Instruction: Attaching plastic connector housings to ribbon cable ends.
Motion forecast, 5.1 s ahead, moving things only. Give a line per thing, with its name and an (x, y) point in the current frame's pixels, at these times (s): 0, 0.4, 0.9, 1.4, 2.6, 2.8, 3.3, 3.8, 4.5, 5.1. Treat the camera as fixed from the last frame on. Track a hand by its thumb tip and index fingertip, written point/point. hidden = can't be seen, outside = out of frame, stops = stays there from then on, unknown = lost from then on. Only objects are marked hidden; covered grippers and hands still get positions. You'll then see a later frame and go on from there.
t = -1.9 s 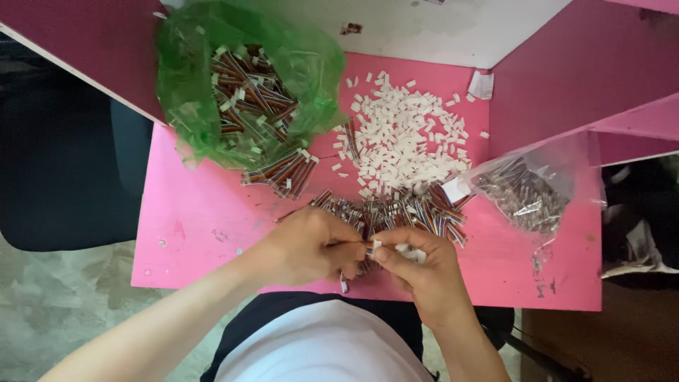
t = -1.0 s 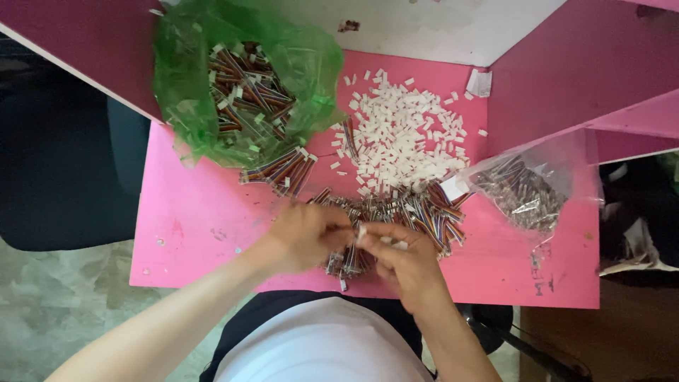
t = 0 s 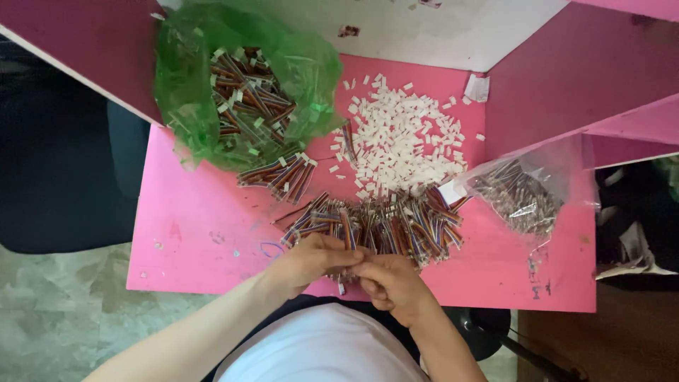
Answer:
multicolored ribbon cable: (348, 233) (352, 254) (347, 254) (349, 262) (329, 265) (330, 268) (335, 268) (321, 267) (348, 248) (345, 245)
handful of white connector housings: hidden hidden (403, 263) (397, 276) (410, 284) (410, 283) (412, 283) (412, 261) (398, 255) (400, 254)
left hand: (357, 256)/(356, 265) (357, 234)/(370, 240) (365, 233)/(373, 243) (362, 259)/(371, 265) (355, 262)/(356, 272) (356, 266)/(355, 276) (358, 265)/(358, 272) (353, 266)/(351, 276) (356, 256)/(353, 265) (353, 258)/(350, 269)
right hand: (360, 267)/(361, 276) (381, 265)/(377, 274) (400, 229)/(377, 216) (386, 238)/(377, 238) (392, 260)/(378, 246) (391, 257)/(377, 243) (392, 257)/(378, 243) (381, 262)/(372, 252) (368, 253)/(367, 244) (373, 252)/(370, 245)

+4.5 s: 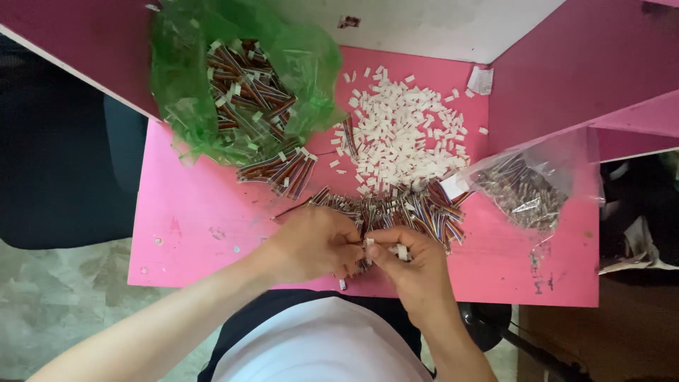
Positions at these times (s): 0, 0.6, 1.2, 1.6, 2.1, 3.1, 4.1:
multicolored ribbon cable: (350, 244) (347, 241) (287, 165) hidden hidden hidden hidden
multicolored ribbon cable: hidden hidden hidden (371, 237) (361, 208) (357, 267) (356, 278)
handful of white connector housings: (401, 251) (402, 250) hidden hidden hidden hidden (412, 282)
left hand: (358, 253)/(355, 261) (355, 255)/(352, 266) (294, 185)/(300, 164) (306, 213)/(313, 202) (360, 232)/(371, 232) (378, 245)/(388, 253) (374, 281)/(374, 291)
right hand: (370, 249)/(369, 240) (375, 248)/(372, 241) (417, 218)/(405, 236) (372, 250)/(367, 266) (366, 242)/(362, 256) (393, 224)/(377, 227) (391, 257)/(370, 250)

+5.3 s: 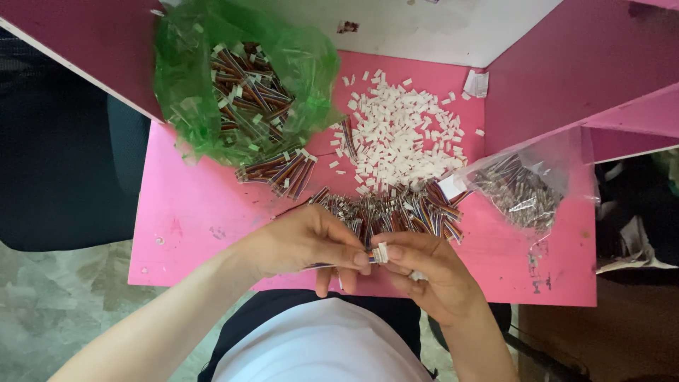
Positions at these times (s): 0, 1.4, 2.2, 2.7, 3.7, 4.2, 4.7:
multicolored ribbon cable: (337, 263) (347, 256) (357, 237) (349, 236) (364, 232) (368, 229) (369, 231)
white connector housing: (382, 253) (375, 252) (377, 239) (369, 244) (382, 231) stops
handful of white connector housings: (417, 275) (411, 253) (412, 248) (404, 250) (410, 263) stops
left hand: (360, 261)/(363, 271) (361, 255)/(357, 263) (363, 251)/(358, 261) (358, 243)/(350, 252) (371, 242)/(368, 219) (364, 238)/(366, 226) (365, 240)/(365, 229)
right hand: (397, 253)/(379, 245) (387, 255)/(379, 243) (382, 243)/(378, 236) (373, 248)/(371, 239) (391, 235)/(385, 228) (392, 232)/(381, 220) (393, 234)/(380, 224)

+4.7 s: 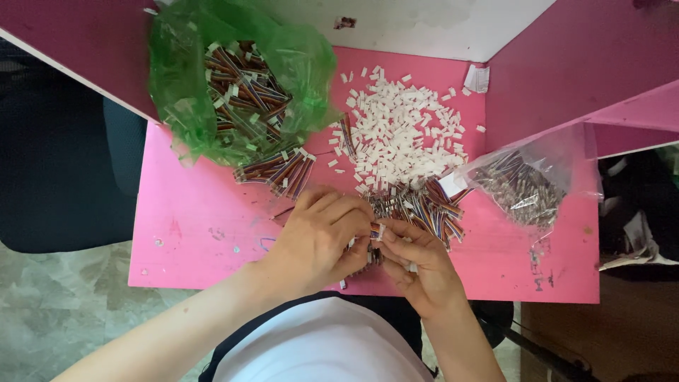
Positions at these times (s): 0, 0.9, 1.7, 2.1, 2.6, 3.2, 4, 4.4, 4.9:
multicolored ribbon cable: hidden hidden (374, 234) (372, 217) (363, 226) (358, 271) (355, 272) (350, 247) (346, 264)
handful of white connector housings: (412, 266) (400, 240) hidden hidden hidden hidden hidden (406, 249) (407, 263)
left hand: (362, 243)/(362, 233) (359, 239)/(364, 224) (359, 252)/(363, 261) (377, 243)/(380, 250) (366, 209)/(382, 219) (377, 249)/(386, 256) (377, 247)/(383, 257) (371, 226)/(378, 231) (366, 254)/(375, 259)
right hand: (392, 236)/(378, 225) (382, 235)/(376, 227) (387, 258)/(381, 269) (377, 252)/(380, 270) (366, 260)/(353, 261) (394, 228)/(379, 226) (387, 227)/(375, 228) (411, 212)/(386, 198) (393, 234)/(384, 223)

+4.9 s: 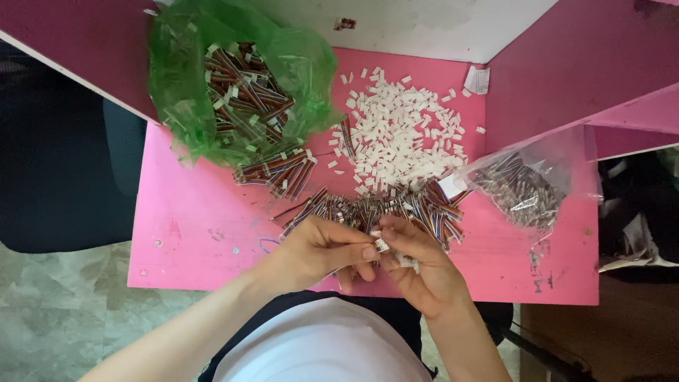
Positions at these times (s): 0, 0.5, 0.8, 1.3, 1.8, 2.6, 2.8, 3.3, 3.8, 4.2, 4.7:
multicolored ribbon cable: (348, 263) (340, 266) (336, 260) (341, 255) (353, 237) (347, 231) (349, 229) (343, 224) (293, 164) hidden hidden
multicolored ribbon cable: hidden hidden hidden hidden hidden hidden hidden hidden hidden (426, 227) (382, 215)
white connector housing: (377, 233) (380, 247) (381, 252) (376, 249) (372, 240) (371, 243) (370, 239) (363, 231) hidden hidden hidden
handful of white connector housings: (408, 262) (412, 272) (418, 272) (412, 260) (407, 248) (405, 247) (404, 246) (395, 240) hidden hidden hidden
left hand: (367, 253)/(377, 258) (364, 255)/(370, 262) (364, 256)/(364, 266) (364, 256)/(360, 267) (362, 247)/(354, 260) (360, 246)/(355, 254) (358, 242)/(354, 249) (350, 231)/(348, 233) (317, 189)/(321, 158) (388, 236)/(396, 228) (385, 221)/(398, 226)
right hand: (394, 233)/(385, 223) (392, 251)/(379, 241) (398, 255)/(382, 243) (391, 250)/(379, 239) (374, 246)/(374, 236) (374, 248)/(371, 237) (374, 247)/(372, 235) (369, 238)/(364, 230) (459, 223)/(465, 215) (445, 234)/(447, 247) (386, 255)/(383, 264)

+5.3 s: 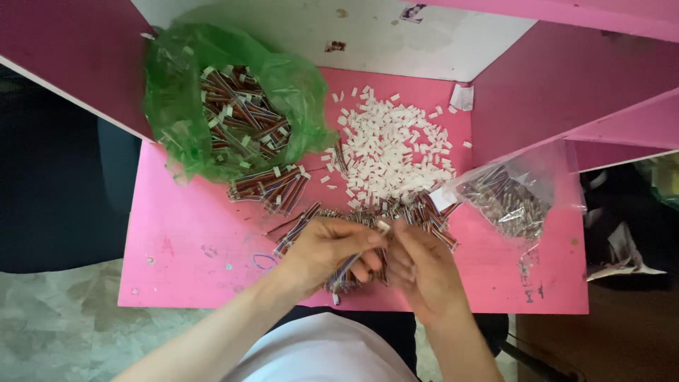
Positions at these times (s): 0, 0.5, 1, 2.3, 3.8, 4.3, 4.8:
multicolored ribbon cable: (352, 258) (344, 272) (350, 283) (329, 273) (342, 269) (344, 264) (351, 254)
white connector housing: hidden (377, 248) (372, 262) (375, 267) (373, 263) (370, 260) (373, 253)
handful of white connector housings: hidden (400, 277) (403, 287) (403, 265) stops
left hand: (371, 238)/(381, 245) (363, 262)/(371, 273) (364, 280)/(371, 289) (356, 271)/(358, 282) (360, 266)/(352, 275) (359, 264)/(351, 273) (365, 263)/(360, 274)
right hand: (395, 226)/(376, 232) (392, 248)/(374, 241) (391, 267)/(373, 255) (389, 268)/(377, 260) (379, 266)/(376, 257) (378, 264)/(375, 256) (377, 261)/(371, 254)

